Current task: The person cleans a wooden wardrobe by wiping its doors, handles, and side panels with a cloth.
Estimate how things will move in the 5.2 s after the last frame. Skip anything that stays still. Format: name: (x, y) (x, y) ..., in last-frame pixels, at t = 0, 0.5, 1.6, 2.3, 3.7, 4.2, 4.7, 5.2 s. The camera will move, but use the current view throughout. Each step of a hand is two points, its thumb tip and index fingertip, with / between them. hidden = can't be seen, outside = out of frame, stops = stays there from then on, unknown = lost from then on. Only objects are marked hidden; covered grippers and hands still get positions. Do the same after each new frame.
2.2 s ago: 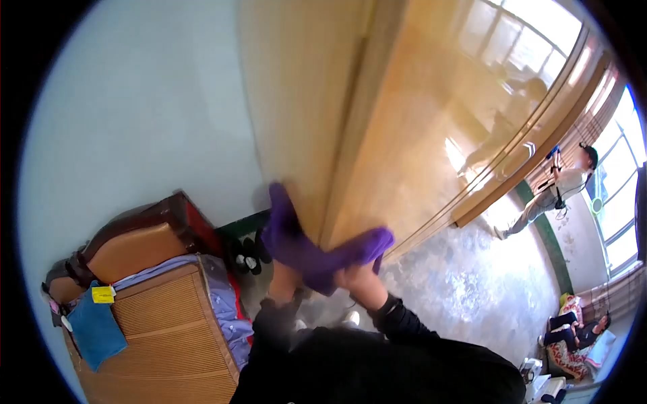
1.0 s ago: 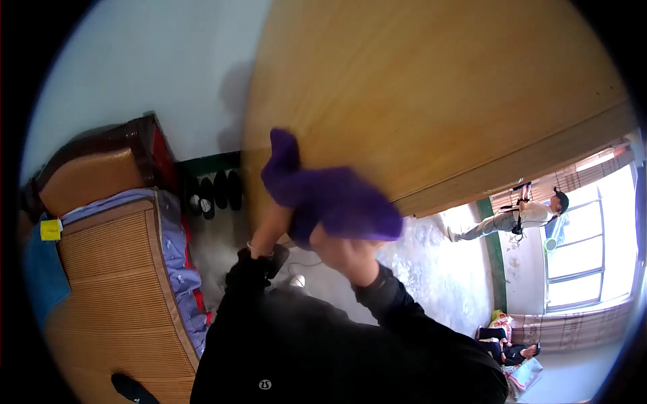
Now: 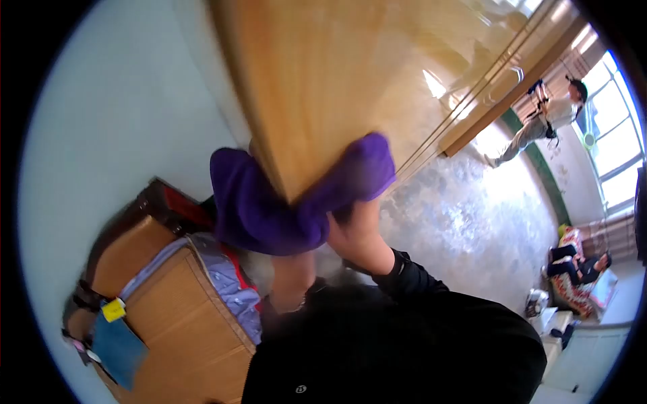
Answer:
purple cleaning cloth: (295, 222) (326, 232) (454, 140) (512, 108) (531, 72) (521, 75) (507, 89) (499, 98)
left hand: (307, 234)/(297, 212) (309, 265)/(300, 252) (431, 138)/(424, 122) (489, 102)/(490, 90) (523, 81)/(523, 73) (519, 94)/(514, 91) (510, 83)/(509, 80) (497, 95)/(497, 93)
right hand: (320, 208)/(337, 169) (347, 226)/(348, 207) (476, 146)/(481, 127) (529, 125)/(534, 115) (535, 67)/(539, 59) (526, 68)/(527, 60) (501, 93)/(500, 86) (500, 98)/(493, 92)

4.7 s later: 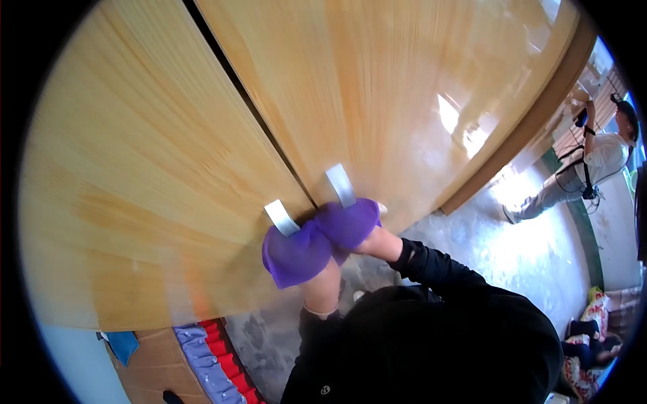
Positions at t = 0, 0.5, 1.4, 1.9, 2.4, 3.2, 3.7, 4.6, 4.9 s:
purple cleaning cloth: (318, 238) (331, 243) (446, 178) (503, 110) (478, 105) (545, 77) (522, 109) (508, 115) (435, 153)
left hand: (308, 233)/(300, 227) (327, 236)/(314, 238) (420, 202)/(413, 206) (479, 149)/(481, 150) (461, 176)/(452, 160) (529, 102)/(538, 86) (509, 128)/(519, 113) (450, 113)/(480, 51) (385, 215)/(387, 189)
right hand: (330, 234)/(316, 223) (335, 240)/(321, 227) (466, 168)/(463, 157) (498, 122)/(503, 93) (470, 119)/(477, 89) (549, 63)/(565, 53) (530, 98)/(542, 88) (508, 53)/(552, 25) (442, 158)/(485, 105)

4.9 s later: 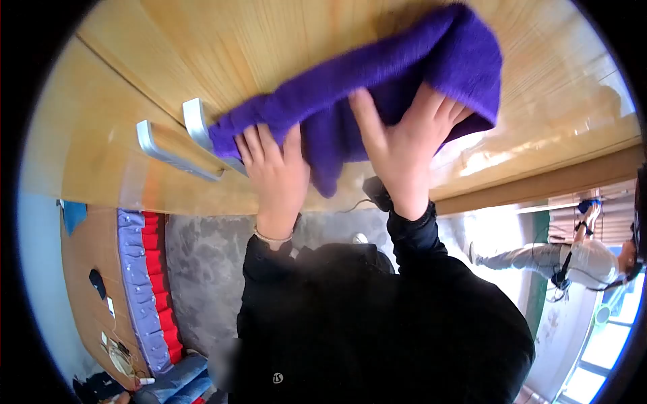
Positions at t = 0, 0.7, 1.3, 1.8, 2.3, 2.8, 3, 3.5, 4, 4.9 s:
purple cleaning cloth: (349, 89) (415, 174) (474, 179) (380, 157) (327, 160) (541, 124) (530, 139) (486, 167) (275, 157) (256, 169)
left hand: (285, 144)/(285, 112) (390, 203)/(392, 184) (438, 205)/(447, 190) (343, 211)/(344, 191) (303, 198)/(304, 184) (524, 140)/(527, 130) (507, 129)/(524, 141) (430, 185)/(440, 184) (186, 201)/(192, 184) (245, 164)/(232, 160)
right hand: (346, 92)/(426, 46) (426, 174)/(430, 164) (495, 182)/(500, 170) (389, 158)/(384, 142) (330, 168)/(322, 159) (549, 121)/(566, 117) (541, 138)/(554, 135) (501, 159)/(520, 145) (305, 132)/(315, 95) (263, 174)/(254, 163)

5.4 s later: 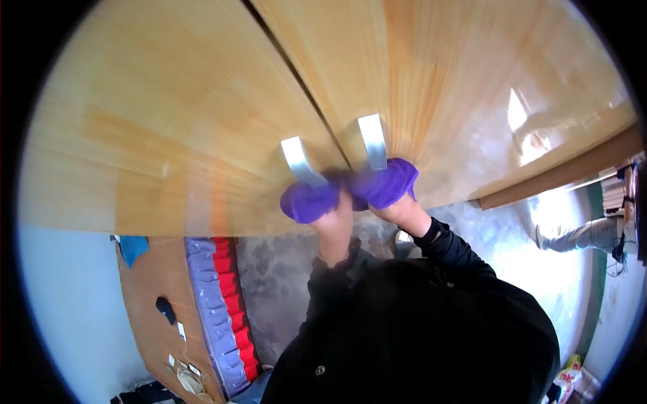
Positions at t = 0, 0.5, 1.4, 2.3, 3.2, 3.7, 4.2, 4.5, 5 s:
purple cleaning cloth: (348, 189) (316, 224) (280, 211) (403, 200) (274, 236) (177, 238) (140, 237) (127, 234) (156, 249)
left hand: (339, 184)/(326, 180) (297, 232)/(294, 225) (281, 211)/(270, 198) (389, 212)/(382, 201) (259, 246)/(262, 240) (179, 254)/(175, 243) (140, 245)/(139, 239) (125, 235)/(127, 229) (153, 242)/(158, 241)
right hand: (359, 191)/(348, 182) (349, 229)/(355, 211) (320, 231)/(324, 216) (428, 201)/(437, 187) (284, 241)/(293, 224) (173, 230)/(160, 223) (131, 244)/(124, 240) (124, 246)/(115, 241) (155, 264)/(152, 259)

